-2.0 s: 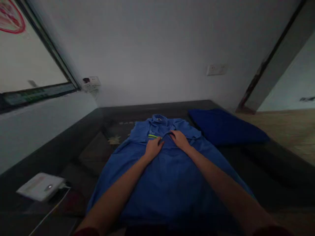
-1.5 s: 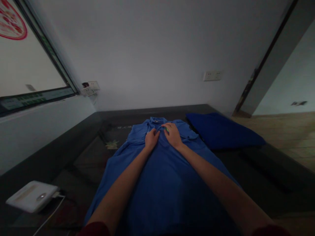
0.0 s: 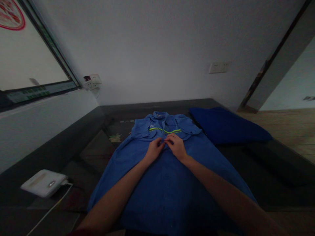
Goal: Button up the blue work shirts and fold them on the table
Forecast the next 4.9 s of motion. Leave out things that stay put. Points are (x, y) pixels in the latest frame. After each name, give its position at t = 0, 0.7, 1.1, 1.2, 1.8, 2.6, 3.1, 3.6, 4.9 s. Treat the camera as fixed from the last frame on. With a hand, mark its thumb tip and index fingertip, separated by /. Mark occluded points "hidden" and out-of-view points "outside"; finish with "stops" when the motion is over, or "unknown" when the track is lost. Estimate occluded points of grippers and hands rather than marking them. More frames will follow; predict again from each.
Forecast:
left hand: (164, 143)/(163, 146) (166, 143)/(164, 145) (163, 141)/(162, 144) (163, 140)/(162, 143) (165, 141)/(167, 141) (169, 150)/(164, 154) (167, 140)/(164, 144) (166, 147)/(166, 149) (167, 147)/(168, 149)
right hand: (166, 140)/(164, 142) (166, 138)/(167, 139) (167, 140)/(161, 140) (166, 141)/(160, 140) (165, 144)/(160, 134) (178, 130)/(179, 127) (175, 131)/(171, 125) (169, 145)/(168, 142) (169, 145)/(167, 143)

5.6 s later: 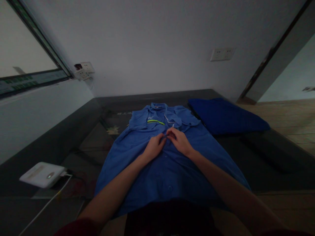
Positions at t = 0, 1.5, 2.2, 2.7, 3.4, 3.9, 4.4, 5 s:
left hand: (166, 139)/(167, 141) (162, 135)/(161, 139) (168, 141)/(167, 135) (172, 148)/(167, 150) (164, 136)/(163, 137) (164, 140)/(165, 138) (168, 142)/(166, 143) (166, 139)/(164, 142)
right hand: (168, 136)/(166, 136) (166, 140)/(160, 134) (173, 132)/(169, 130) (175, 127)/(173, 125) (167, 127)/(163, 123) (167, 136)/(166, 133) (167, 139)/(165, 139) (169, 136)/(167, 138)

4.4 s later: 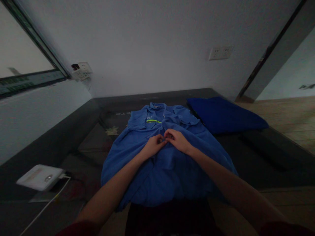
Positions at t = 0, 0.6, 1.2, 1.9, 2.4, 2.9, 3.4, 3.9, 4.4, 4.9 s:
left hand: (168, 142)/(165, 143) (165, 139)/(163, 142) (162, 135)/(159, 139) (161, 135)/(160, 139) (164, 136)/(165, 134) (169, 141)/(165, 142) (166, 138)/(165, 140) (167, 138)/(165, 141) (166, 138)/(164, 141) (163, 136)/(162, 139)
right hand: (167, 139)/(165, 138) (168, 136)/(167, 138) (167, 135)/(162, 134) (164, 141)/(159, 139) (170, 133)/(167, 130) (179, 124)/(179, 121) (170, 132)/(167, 132) (164, 138)/(164, 135) stops

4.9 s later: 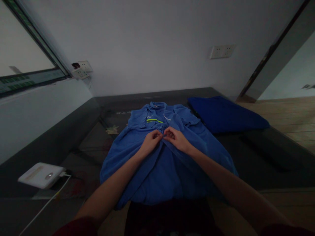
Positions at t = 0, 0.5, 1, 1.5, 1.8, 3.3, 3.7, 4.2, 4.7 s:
left hand: (164, 136)/(162, 138) (164, 137)/(162, 139) (166, 134)/(163, 138) (167, 138)/(161, 144) (166, 138)/(162, 143) (165, 137)/(166, 137) (166, 148)/(167, 142) (115, 115)/(116, 116) (138, 135)/(138, 142)
right hand: (164, 138)/(164, 135) (164, 139)/(165, 136) (165, 140)/(165, 136) (166, 140)/(166, 137) (167, 139)/(167, 138) (167, 136)/(169, 134) (179, 122)/(181, 120) unknown

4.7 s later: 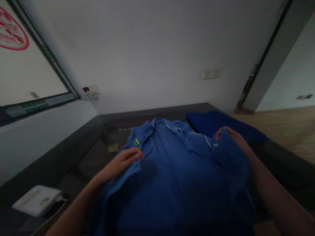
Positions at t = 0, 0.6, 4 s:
light blue work shirt: (168, 168) (169, 166) (109, 141)
left hand: (137, 155)/(137, 161) (159, 151)/(157, 152) (123, 145)/(121, 139)
right hand: (215, 134)/(213, 136) (190, 157)/(188, 156) (194, 153)/(190, 153)

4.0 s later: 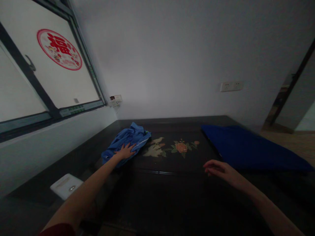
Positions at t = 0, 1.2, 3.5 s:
light blue work shirt: (127, 144) (117, 146) (117, 146)
dark blue work shirt: (249, 149) (247, 145) (178, 167)
left hand: (137, 149)/(136, 144) (149, 155)/(153, 151) (156, 195)/(168, 194)
right hand: (208, 168)/(204, 168) (218, 147)/(218, 141) (213, 182)/(207, 173)

